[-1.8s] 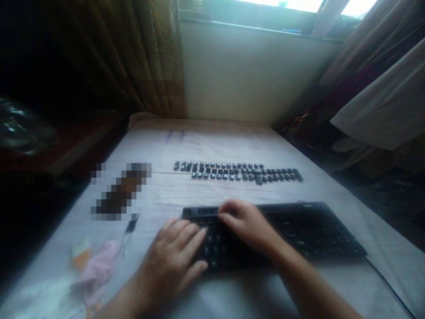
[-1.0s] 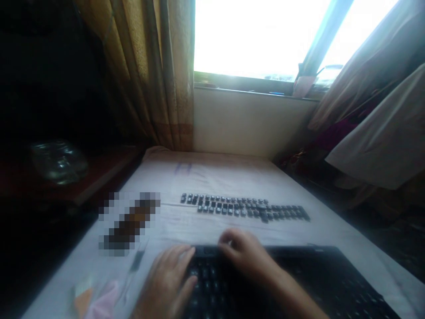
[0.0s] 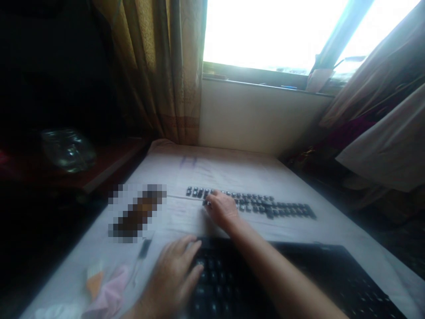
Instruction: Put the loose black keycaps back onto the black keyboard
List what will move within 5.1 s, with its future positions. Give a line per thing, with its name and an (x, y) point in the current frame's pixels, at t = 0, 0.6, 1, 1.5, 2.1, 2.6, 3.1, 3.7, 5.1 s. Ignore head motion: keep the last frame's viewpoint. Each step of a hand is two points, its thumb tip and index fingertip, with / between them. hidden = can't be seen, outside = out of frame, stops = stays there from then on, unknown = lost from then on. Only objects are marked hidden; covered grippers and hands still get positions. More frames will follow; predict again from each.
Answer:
black keycap: (206, 203) (219, 231) (232, 260) (230, 263) (229, 261) (229, 261) hidden hidden hidden
black keyboard: (280, 279) (280, 279) (280, 279) (280, 279) (280, 279) (280, 279) (280, 279) (285, 281) (274, 286)
left hand: (197, 263)/(202, 245) (199, 269)/(206, 249) (214, 306)/(222, 276) outside/(227, 269) (227, 318)/(227, 271) (228, 315)/(228, 271) (225, 317)/(227, 271) (203, 307)/(219, 271) (211, 204)/(209, 197)
right hand: (207, 205)/(207, 205) (238, 267)/(232, 261) (234, 270)/(230, 265) (233, 268)/(228, 265) (232, 263)/(227, 263) (232, 260)/(228, 264) (254, 235)/(250, 237) (266, 239)/(263, 245) (261, 241)/(263, 252)

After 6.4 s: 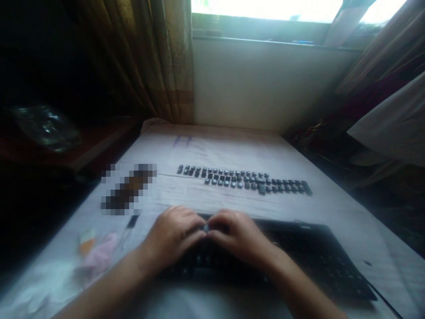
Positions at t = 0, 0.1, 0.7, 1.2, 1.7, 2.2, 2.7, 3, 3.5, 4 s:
black keycap: (206, 229) (204, 231) (202, 235) (203, 235) (202, 237) hidden hidden hidden hidden hidden
left hand: (203, 234)/(204, 229) (201, 237)/(203, 231) (198, 239)/(202, 236) (198, 239)/(202, 238) (199, 240)/(201, 239) (184, 209)/(187, 211) (181, 202)/(183, 205) stops
right hand: (212, 235)/(206, 231) (210, 237)/(205, 234) (207, 240)/(201, 239) (209, 235)/(205, 238) (208, 235)/(206, 240) (209, 235)/(206, 238) (214, 228)/(210, 232) (219, 190)/(215, 192) (209, 182)/(209, 183) (209, 184)/(208, 183)

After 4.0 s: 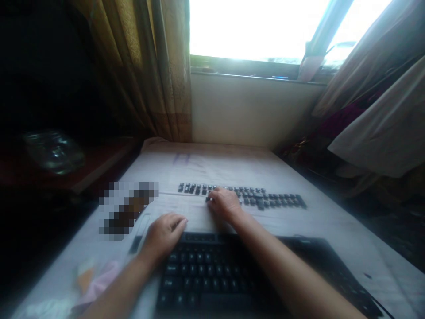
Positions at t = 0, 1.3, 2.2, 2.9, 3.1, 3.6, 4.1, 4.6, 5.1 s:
black keycap: (208, 200) (216, 259) (218, 256) (216, 257) (217, 257) hidden hidden hidden hidden
left hand: (184, 221)/(186, 225) (208, 259)/(210, 233) (211, 258)/(210, 230) unknown
right hand: (210, 201)/(209, 200) (223, 264)/(218, 261) (222, 256)/(215, 259) (221, 257)/(214, 261) (222, 257)/(214, 259) (233, 238)/(228, 241) (242, 235)/(239, 240) (222, 201)/(219, 200) (217, 201)/(216, 201)

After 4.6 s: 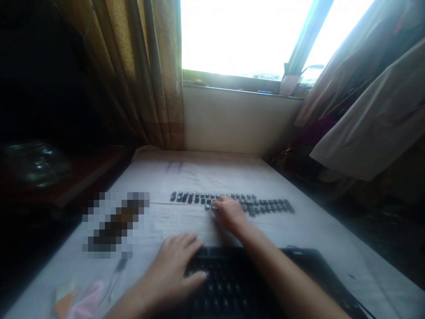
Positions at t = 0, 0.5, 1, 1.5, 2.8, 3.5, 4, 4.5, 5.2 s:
black keycap: (207, 207) (207, 208) (212, 227) (216, 274) (219, 273) (217, 275) hidden hidden hidden
left hand: (200, 276)/(203, 244) (201, 278)/(203, 244) (201, 279)/(204, 242) (202, 274)/(208, 248) (211, 278)/(211, 244) stops
right hand: (215, 209)/(211, 208) (209, 210)/(209, 209) (216, 231)/(212, 227) (222, 281)/(217, 276) (222, 267)/(217, 271) (221, 272)/(217, 277) (223, 269)/(217, 272) (223, 220)/(220, 222) (216, 209)/(215, 208)

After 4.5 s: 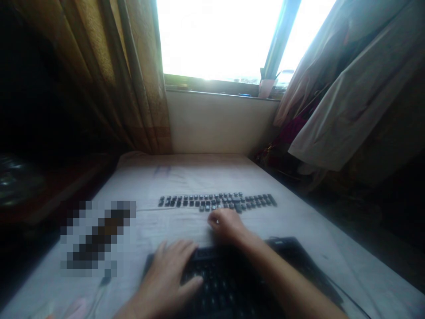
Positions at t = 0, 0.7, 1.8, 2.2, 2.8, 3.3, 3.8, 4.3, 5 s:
black keycap: (202, 209) (202, 209) (210, 226) (214, 270) (212, 275) hidden hidden hidden (214, 273)
left hand: (197, 279)/(198, 247) (199, 279)/(199, 247) (199, 279)/(200, 247) (200, 278)/(200, 247) (205, 280)/(203, 245) (206, 276)/(204, 243) stops
right hand: (212, 220)/(209, 222) (204, 210)/(204, 210) (214, 229)/(213, 227) (222, 275)/(215, 271) (219, 277)/(215, 277) (218, 277)/(214, 276) (216, 273)/(213, 278) (217, 275)/(212, 279) (217, 268)/(220, 269)

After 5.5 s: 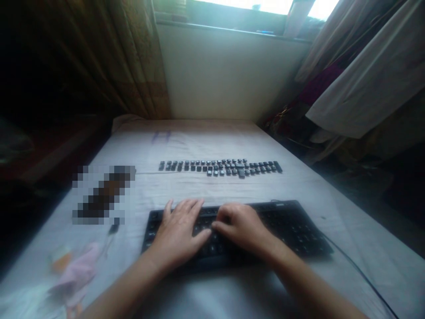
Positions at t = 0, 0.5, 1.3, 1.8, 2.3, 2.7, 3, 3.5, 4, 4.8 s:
black keycap: (210, 173) (210, 173) (210, 173) (210, 173) (210, 173) (210, 173) (210, 172) (207, 204) (214, 226) (213, 229)
left hand: (205, 228)/(203, 203) (204, 228)/(202, 204) (199, 222)/(199, 207) (192, 218)/(194, 206) (207, 176)/(205, 170) (207, 176)/(206, 169) (210, 175)/(207, 168) (203, 208)/(203, 206) (209, 231)/(210, 228) (206, 260)/(213, 240)
right hand: (215, 223)/(219, 226) (219, 215)/(223, 219) (229, 206)/(227, 209) (273, 162)/(266, 170) (269, 161)/(263, 170) (265, 160)/(261, 168) (262, 161)/(259, 169) (226, 198)/(220, 196) (221, 231)/(212, 225) (220, 232)/(212, 230)

